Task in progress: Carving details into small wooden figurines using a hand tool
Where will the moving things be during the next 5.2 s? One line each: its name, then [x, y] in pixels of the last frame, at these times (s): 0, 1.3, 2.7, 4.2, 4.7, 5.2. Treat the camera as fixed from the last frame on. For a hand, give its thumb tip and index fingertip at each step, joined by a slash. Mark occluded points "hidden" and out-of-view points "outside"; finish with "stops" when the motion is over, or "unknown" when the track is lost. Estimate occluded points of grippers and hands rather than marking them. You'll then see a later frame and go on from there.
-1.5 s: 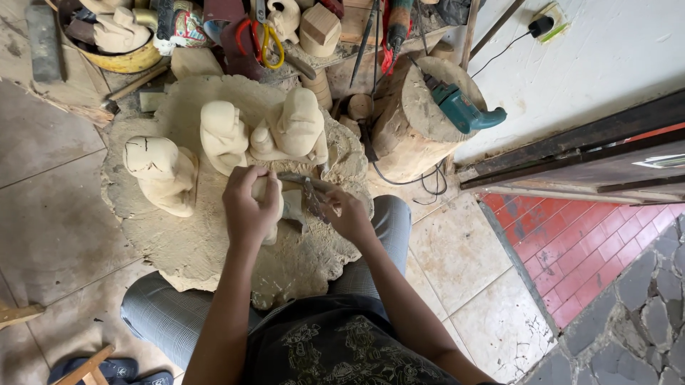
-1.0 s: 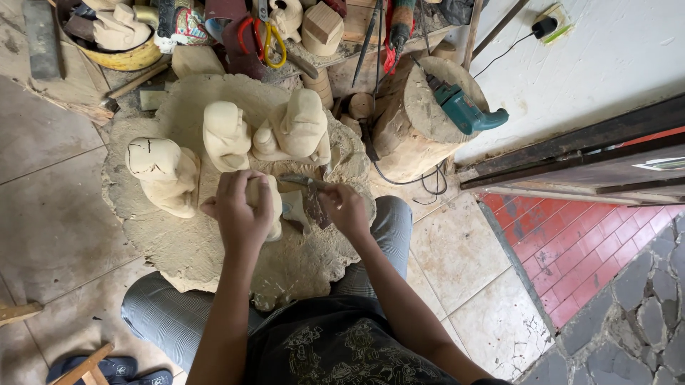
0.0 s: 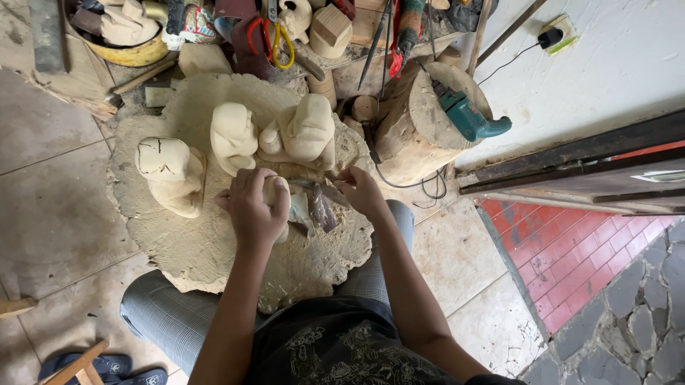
folded dark brown sandpaper: [334, 176] [323, 177] [300, 190] [298, 184] [300, 182] [287, 166]
left hand: [278, 183]/[273, 178] [301, 192]/[303, 179] [261, 184]/[275, 179] stops
right hand: [336, 184]/[338, 178] [321, 174]/[316, 175] [292, 195]/[291, 212] [286, 189]/[277, 179] [287, 186]/[281, 171] [282, 172]/[269, 156]

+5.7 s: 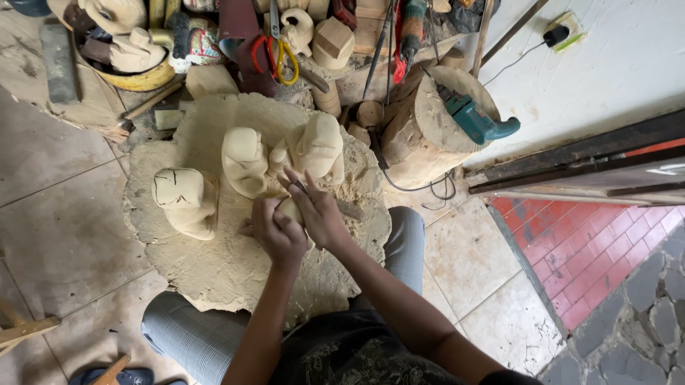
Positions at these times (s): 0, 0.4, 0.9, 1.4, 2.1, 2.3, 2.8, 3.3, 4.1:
small pale wooden figurine: [289, 217] [290, 216] [292, 217] [293, 218] [291, 220] [296, 220] [292, 228] [299, 237] [298, 233]
folded dark brown sandpaper: [296, 187] [299, 189] hidden hidden [315, 218] [339, 223] [343, 217] [347, 222] [334, 200]
left hand: [275, 211]/[289, 200] [277, 212]/[289, 203] [277, 211]/[288, 204] [276, 212]/[287, 202] [278, 213]/[289, 204] [279, 209]/[287, 200] [299, 209]/[295, 201] [290, 185]/[266, 150] [290, 212]/[294, 188]
right hand: [291, 189]/[278, 177] [296, 196]/[283, 179] [296, 191]/[284, 176] [285, 184]/[276, 209] [310, 225]/[300, 201] [339, 226]/[329, 207] [336, 214]/[332, 228] [351, 213]/[345, 210] [327, 205]/[327, 202]

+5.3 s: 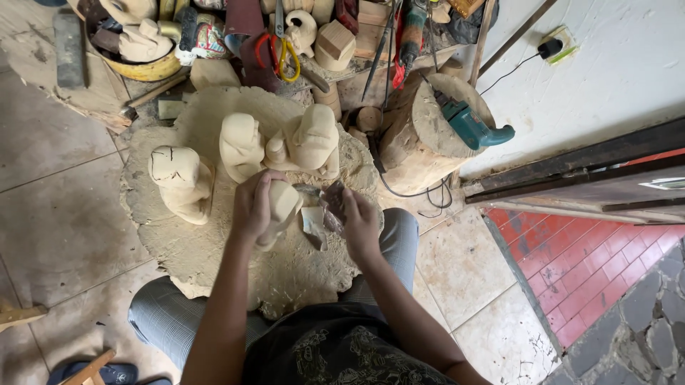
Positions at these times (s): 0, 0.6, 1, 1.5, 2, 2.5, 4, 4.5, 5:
small pale wooden figurine: [279, 210] [279, 201] [280, 203] [274, 202] [279, 203] [282, 204] [265, 233] [277, 230] [271, 214]
folded dark brown sandpaper: [334, 200] [338, 204] [332, 198] [281, 176] [293, 184] [327, 188] [282, 225] [301, 211] [298, 201]
left hand: [262, 177]/[285, 186] [292, 191]/[276, 168] [257, 177]/[280, 166] [248, 199]/[263, 180] [276, 202]/[272, 182] [252, 189]/[275, 182] [275, 253]/[278, 243] [281, 242]/[286, 237] [264, 223]/[269, 215]
right hand: [347, 196]/[338, 194] [345, 188]/[338, 189] [336, 190]/[331, 188] [281, 188]/[274, 177] [300, 195]/[285, 190] [338, 187]/[332, 182] [287, 232]/[271, 217] [304, 232]/[295, 213] [297, 213]/[290, 198]

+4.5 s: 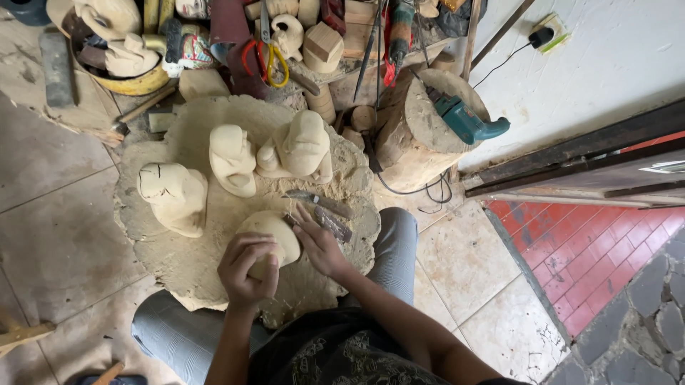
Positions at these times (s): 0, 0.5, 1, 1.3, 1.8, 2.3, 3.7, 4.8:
small pale wooden figurine: [268, 241] [261, 225] [244, 229] [244, 228] [255, 224] [248, 228] [287, 218] [290, 217]
folded dark brown sandpaper: [292, 219] [290, 209] [264, 210] [263, 208] [275, 195] [265, 206] [307, 222] [299, 204]
left hand: [272, 253]/[277, 247] [255, 234]/[260, 225] [239, 226]/[242, 229] [241, 219]/[243, 225] [235, 221]/[238, 231] [237, 218]/[241, 225] [268, 206]/[281, 194] [268, 222]/[270, 198]
right hand: [296, 241]/[287, 222] [290, 221]/[282, 206] [262, 211]/[247, 198] [269, 205]/[262, 201] [270, 192]/[262, 199] [267, 219]/[251, 203] [304, 209]/[288, 209] [278, 217]/[286, 197]

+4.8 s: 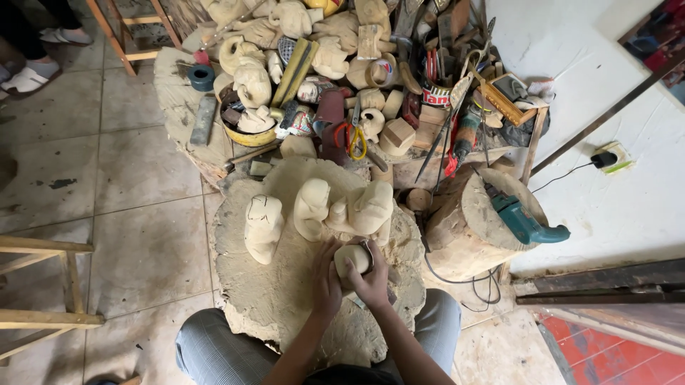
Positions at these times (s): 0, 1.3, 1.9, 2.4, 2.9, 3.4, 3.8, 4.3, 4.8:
small pale wooden figurine: [351, 264] [344, 282] [338, 284] [346, 268] [345, 268] [346, 273] [350, 268] [343, 259] [339, 253]
folded dark brown sandpaper: [365, 252] [374, 263] [363, 266] [373, 247] [374, 252] [374, 257] [385, 242] [368, 252] [351, 248]
left hand: [332, 264]/[338, 244] [337, 259]/[353, 270] [338, 269]/[349, 280] [330, 252]/[348, 257] [326, 256]/[340, 251] [329, 259]/[346, 256] [322, 258]/[326, 248] [326, 257]/[323, 237] [337, 247]/[348, 239]
right hand: [346, 259]/[355, 245] [367, 258]/[353, 249] [344, 261]/[344, 258] [352, 250]/[359, 234] [361, 250]/[366, 237] [368, 249]/[369, 237] [372, 239]/[362, 239] [361, 245]/[354, 243] [344, 243]/[335, 235]

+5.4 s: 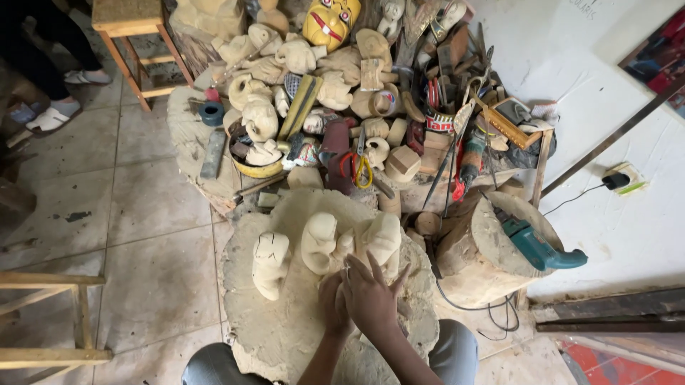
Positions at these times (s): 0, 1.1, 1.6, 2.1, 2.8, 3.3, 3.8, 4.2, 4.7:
small pale wooden figurine: [346, 294] [346, 297] [361, 308] [360, 294] [360, 293] [355, 290] [354, 283] stops
folded dark brown sandpaper: [349, 275] [352, 305] [396, 307] [371, 291] [391, 274] [369, 263] [377, 269] [376, 277] [374, 262]
left hand: [339, 286]/[348, 275] [341, 289]/[345, 271] [355, 282]/[365, 270] [362, 297]/[350, 273] [351, 265]/[364, 270] [355, 274]/[356, 273] stops
right hand: [342, 279]/[344, 263] [358, 310]/[343, 281] [391, 316]/[383, 299] [361, 270]/[356, 272] [391, 266]/[386, 259] [359, 256]/[350, 272] [373, 255]/[360, 252] [374, 276]/[367, 253] [370, 261]/[358, 244]

